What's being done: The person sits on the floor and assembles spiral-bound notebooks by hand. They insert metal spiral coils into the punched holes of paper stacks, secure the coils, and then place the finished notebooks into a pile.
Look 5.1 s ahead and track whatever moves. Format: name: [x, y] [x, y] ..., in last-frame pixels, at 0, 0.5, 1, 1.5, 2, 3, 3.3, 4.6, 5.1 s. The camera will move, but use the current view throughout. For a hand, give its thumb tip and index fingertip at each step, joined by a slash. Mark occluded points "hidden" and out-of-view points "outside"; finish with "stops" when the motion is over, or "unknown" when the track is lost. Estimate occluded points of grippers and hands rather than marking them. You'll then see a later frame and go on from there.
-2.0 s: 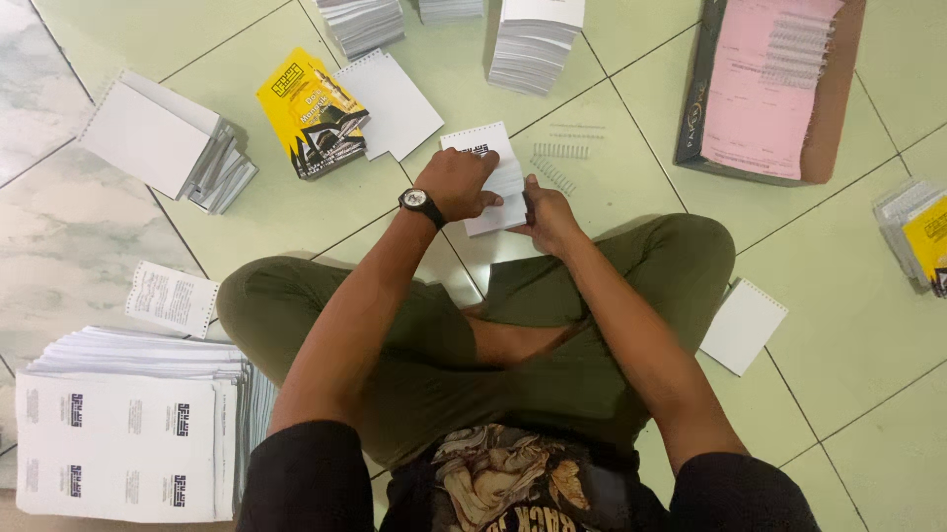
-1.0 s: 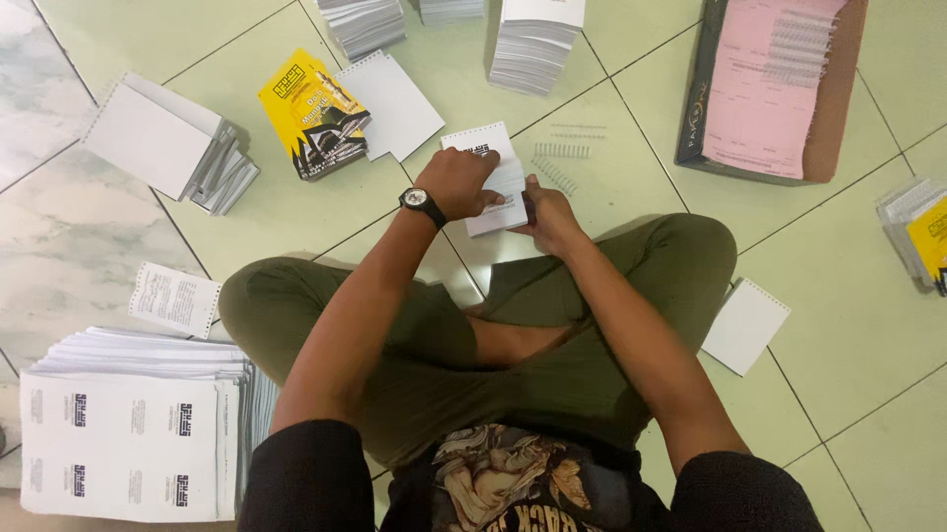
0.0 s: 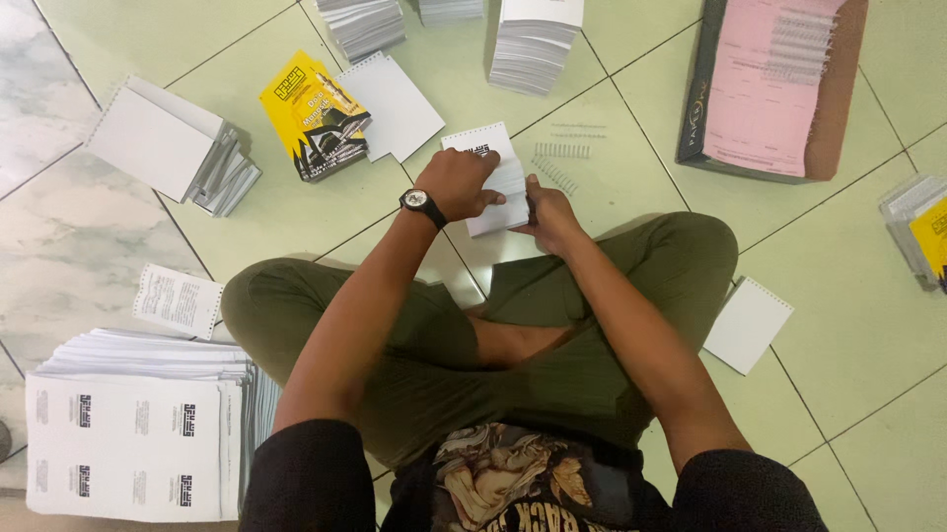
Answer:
thick stack of punched white pages: [485, 177] [486, 177] [486, 178] [485, 178] [485, 177] [485, 179] [485, 179] [461, 152] [453, 175]
thin batch of punched white pages: hidden hidden hidden hidden hidden hidden hidden [640, 63] [631, 83]
left hand: [497, 199]/[489, 166] [499, 199]/[490, 166] [499, 198]/[490, 166] [499, 198]/[490, 167] [499, 199]/[492, 166] [499, 198]/[493, 166] [499, 198]/[493, 165] [472, 190]/[460, 163] [474, 215]/[470, 183]
right hand: [531, 173]/[509, 195] [531, 174]/[509, 195] [528, 177]/[508, 195] [526, 180]/[511, 195] [522, 186]/[510, 193] [508, 197]/[515, 197] [514, 202]/[513, 199] [662, 88]/[659, 73] [604, 117]/[606, 109]

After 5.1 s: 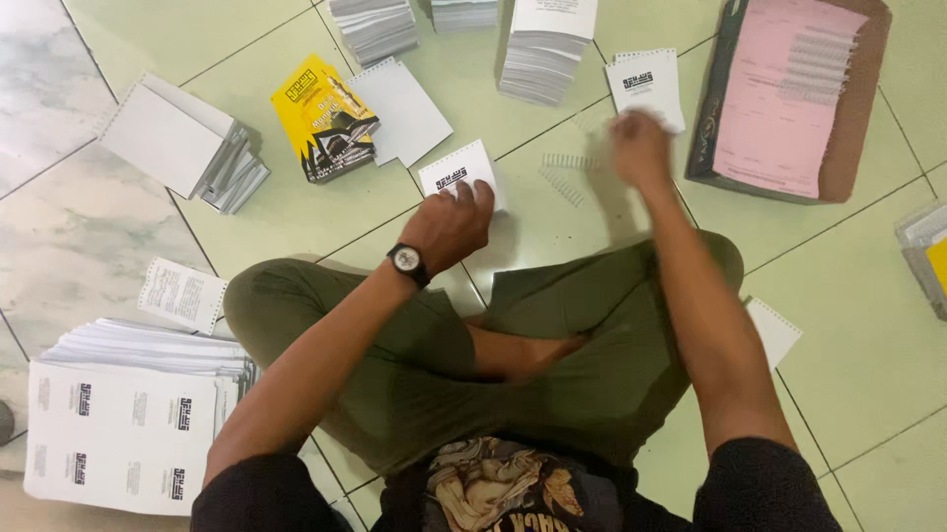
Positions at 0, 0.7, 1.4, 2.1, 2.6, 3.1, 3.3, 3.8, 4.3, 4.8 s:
thick stack of punched white pages: [460, 180] [489, 193] [491, 193] [484, 193] [488, 187] stops
left hand: [479, 221]/[477, 189] [484, 214]/[435, 155] [478, 213]/[467, 176] [475, 205]/[452, 186] [499, 220]/[501, 188] [493, 215]/[490, 188] [493, 214]/[492, 180] stops
right hand: [616, 128]/[618, 119] [505, 212]/[520, 162] [506, 217]/[513, 176] [492, 211]/[506, 192] [505, 188]/[524, 193] [544, 174]/[511, 199] [543, 175]/[511, 199] [537, 180]/[511, 202] stops

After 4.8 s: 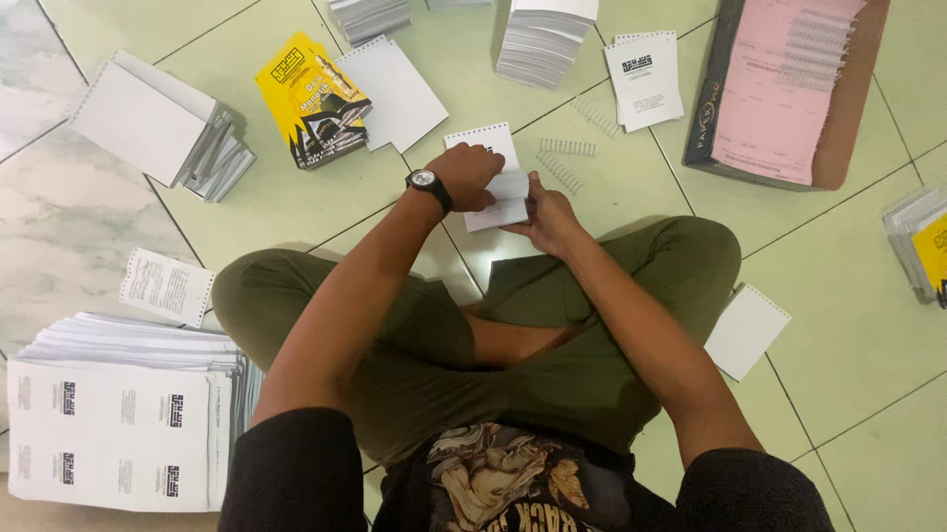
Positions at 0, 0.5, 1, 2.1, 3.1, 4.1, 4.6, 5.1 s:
thick stack of punched white pages: [487, 177] [486, 176] [486, 177] [485, 177] [485, 177] [463, 184] stops
thin batch of punched white pages: hidden hidden hidden hidden hidden [682, 78] [662, 71] [653, 81]
left hand: [491, 200]/[493, 171] [492, 197]/[494, 168] [494, 194]/[498, 166] [498, 195]/[498, 163] [494, 197]/[489, 182] [467, 225]/[458, 202] [476, 225]/[466, 198] [478, 217]/[474, 194]
right hand: [535, 171]/[508, 190] [535, 171]/[508, 191] [536, 172]/[509, 191] [535, 173]/[509, 191] [516, 198]/[513, 189] [670, 105]/[676, 116] [623, 78]/[628, 95] [638, 99]/[644, 112]

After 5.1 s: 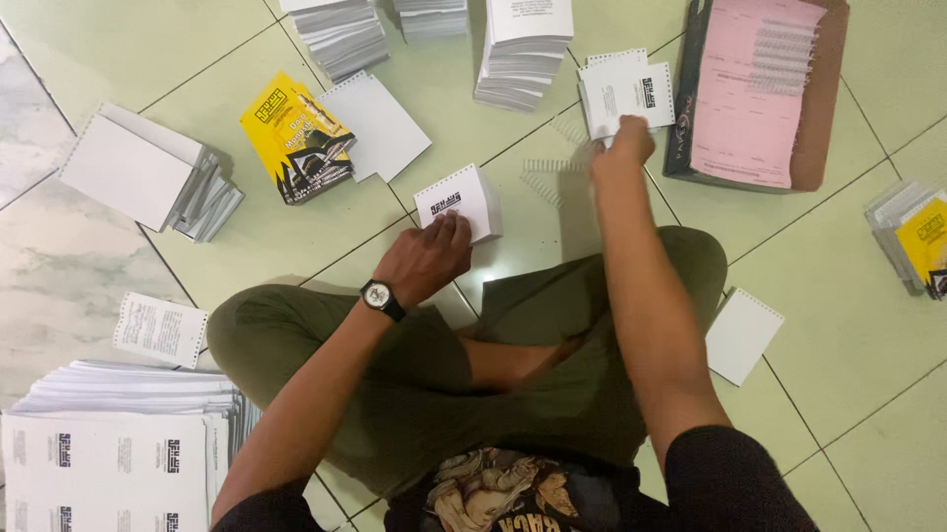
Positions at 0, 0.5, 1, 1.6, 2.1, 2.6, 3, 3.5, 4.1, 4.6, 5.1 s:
thick stack of punched white pages: [457, 208] [477, 216] stops
left hand: [468, 243]/[462, 221] [481, 247]/[476, 231] [488, 240]/[482, 219] [485, 236]/[481, 218] stops
right hand: [617, 117]/[624, 128] [527, 186]/[482, 214] [532, 198]/[502, 217] [527, 204]/[504, 222] stops

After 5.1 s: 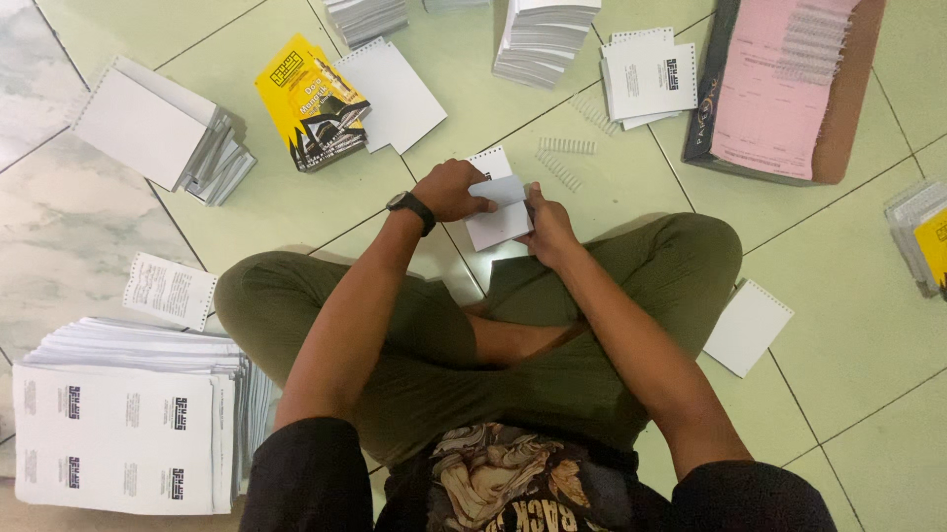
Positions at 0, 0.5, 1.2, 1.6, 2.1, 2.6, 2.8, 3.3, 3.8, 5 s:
right hand: [536, 183]/[514, 201] [533, 182]/[512, 202] [534, 183]/[512, 200] [523, 217]/[527, 205] [522, 205]/[523, 199] [527, 203]/[520, 197] [530, 201]/[520, 197] [536, 198]/[528, 200] [528, 211]/[527, 191] [517, 214]/[530, 189]

